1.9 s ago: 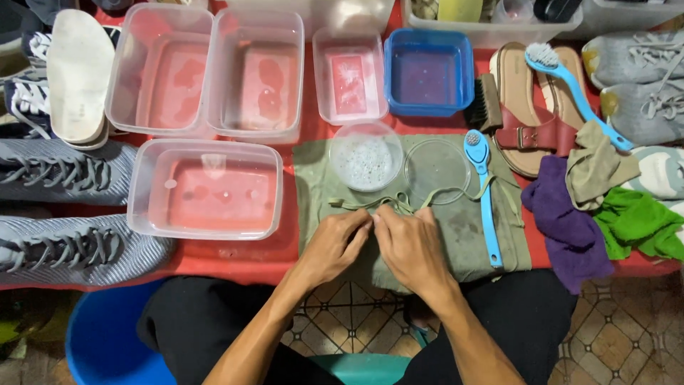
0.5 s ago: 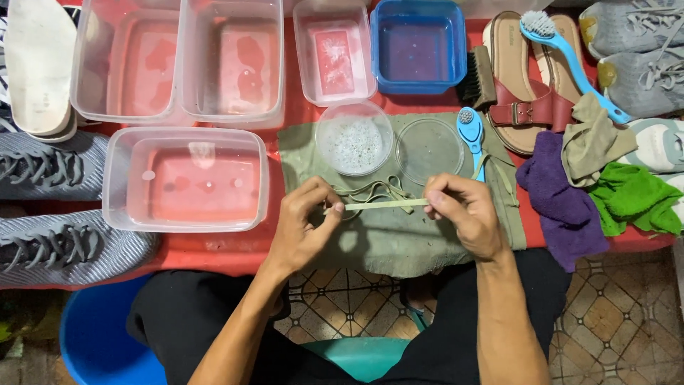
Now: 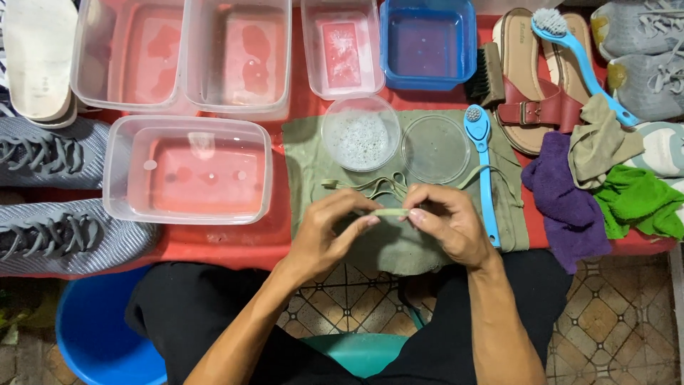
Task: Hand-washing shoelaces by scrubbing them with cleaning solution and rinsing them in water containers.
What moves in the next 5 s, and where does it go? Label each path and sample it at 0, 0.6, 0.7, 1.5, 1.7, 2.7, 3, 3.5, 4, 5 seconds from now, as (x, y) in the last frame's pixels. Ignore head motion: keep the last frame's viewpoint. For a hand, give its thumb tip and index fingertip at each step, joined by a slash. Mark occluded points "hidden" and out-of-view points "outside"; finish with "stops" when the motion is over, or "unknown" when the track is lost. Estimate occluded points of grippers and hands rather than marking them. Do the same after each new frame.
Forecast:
olive green shoelace: (387, 203) (382, 189) (382, 191) (371, 195) (370, 192) (368, 202) (391, 199) (420, 156) (410, 151) (381, 196)
left hand: (372, 219)/(381, 207) (332, 194)/(336, 205) (330, 196)/(335, 207) (348, 196)/(342, 210) (348, 199)/(349, 210) (358, 204)/(358, 197) (355, 203)/(348, 190) (354, 214)/(353, 196) (354, 215)/(357, 197) (371, 226)/(370, 217)
right hand: (409, 211)/(401, 221) (419, 178)/(429, 182) (423, 175)/(434, 187) (381, 262)/(360, 217) (363, 229)/(361, 219) (372, 206)/(377, 201) (431, 121)/(443, 105) (435, 50)/(433, 46) (431, 43)/(427, 38) (379, 210)/(374, 209)

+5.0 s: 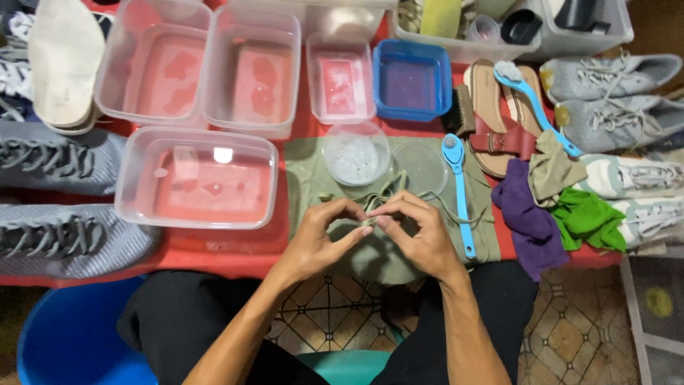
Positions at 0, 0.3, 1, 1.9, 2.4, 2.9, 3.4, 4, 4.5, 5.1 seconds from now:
left hand: (367, 227)/(367, 220) (369, 223)/(369, 236) (362, 218)/(360, 232) (359, 213)/(360, 226) (358, 216)/(361, 226) (362, 214)/(364, 225) (356, 215)/(357, 222) (361, 213)/(362, 222) (358, 216)/(361, 228) (356, 204)/(358, 221)
right hand: (375, 214)/(370, 213) (381, 215)/(378, 219) (364, 218)/(363, 229) (364, 218)/(367, 228) (369, 213)/(369, 225) (369, 211)/(367, 220) (369, 213)/(367, 224) (370, 212)/(367, 225) (365, 216)/(363, 226) (384, 201)/(382, 211)

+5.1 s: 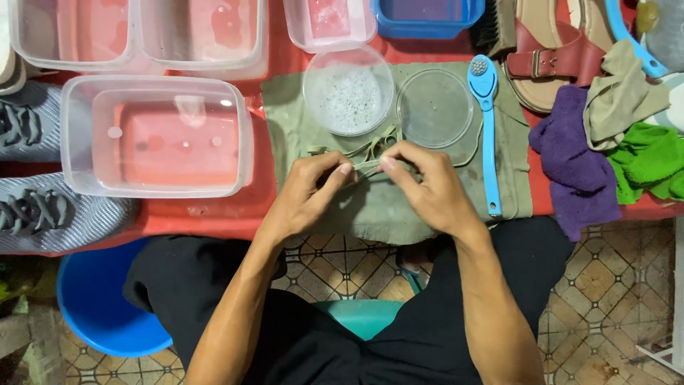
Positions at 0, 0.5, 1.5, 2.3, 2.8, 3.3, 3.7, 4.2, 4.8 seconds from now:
olive green shoelace: (369, 158) (375, 152) (369, 149) stops
left hand: (346, 162)/(350, 182) (358, 173)/(363, 185) (350, 170)/(356, 178) stops
right hand: (381, 157)/(379, 170) (373, 173)/(373, 180) (359, 169)/(363, 178) (358, 173)/(358, 186) (358, 174)/(361, 188) (361, 166)/(364, 184) stops

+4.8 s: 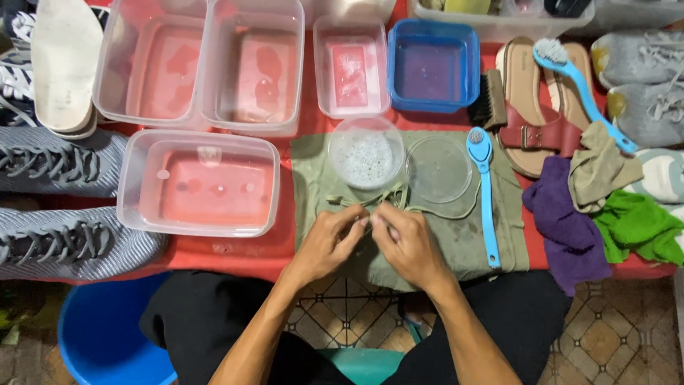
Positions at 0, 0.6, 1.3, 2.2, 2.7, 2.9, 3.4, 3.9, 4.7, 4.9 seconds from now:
olive green shoelace: (383, 198) (384, 211) (399, 207) (386, 220) (391, 219) (403, 233) (401, 217) (382, 211) (397, 217) (398, 221)
left hand: (365, 220)/(369, 230) (363, 226)/(368, 230) (314, 205)/(318, 215) (375, 259)/(373, 250) (378, 252)/(384, 247) (374, 250)/(376, 251) (356, 228)/(369, 218) (358, 226)/(365, 221) (312, 213)/(315, 232) (302, 213)/(308, 231)
right hand: (373, 217)/(377, 232) (402, 208)/(396, 225) (483, 190)/(486, 212) (380, 271)/(370, 248) (400, 259)/(394, 278) (454, 223)/(450, 244) (452, 198)/(453, 196) (400, 221)/(397, 218) (470, 184)/(483, 194) (467, 192)/(476, 191)

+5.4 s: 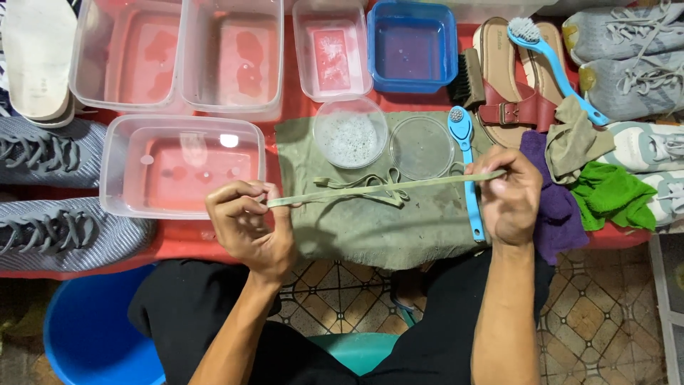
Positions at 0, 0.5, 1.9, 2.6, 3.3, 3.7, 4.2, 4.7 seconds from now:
olive green shoelace: (383, 188) (370, 197) (371, 191) (380, 186) (380, 188) (364, 194) (366, 199) (376, 200)
left hand: (273, 184)/(263, 211) (320, 199)/(314, 212) (358, 213)/(361, 221) (353, 216)/(362, 225) (348, 219)/(353, 229) (346, 206)/(349, 220) (340, 199)/(341, 210) (338, 199)/(334, 208)
right hand: (493, 178)/(489, 173) (398, 194)/(401, 200) (367, 208)/(365, 217) (360, 209)/(359, 217) (356, 216)/(355, 227) (370, 200)/(364, 218) (384, 204)/(381, 216) (410, 194)/(414, 218)

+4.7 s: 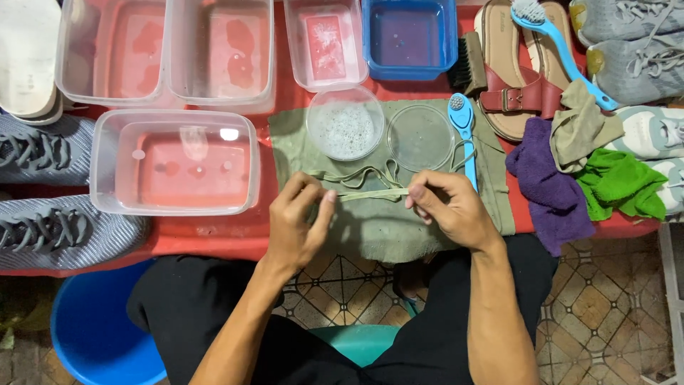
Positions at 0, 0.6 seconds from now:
right hand: (406, 186)/(411, 210) (401, 187)/(399, 191)

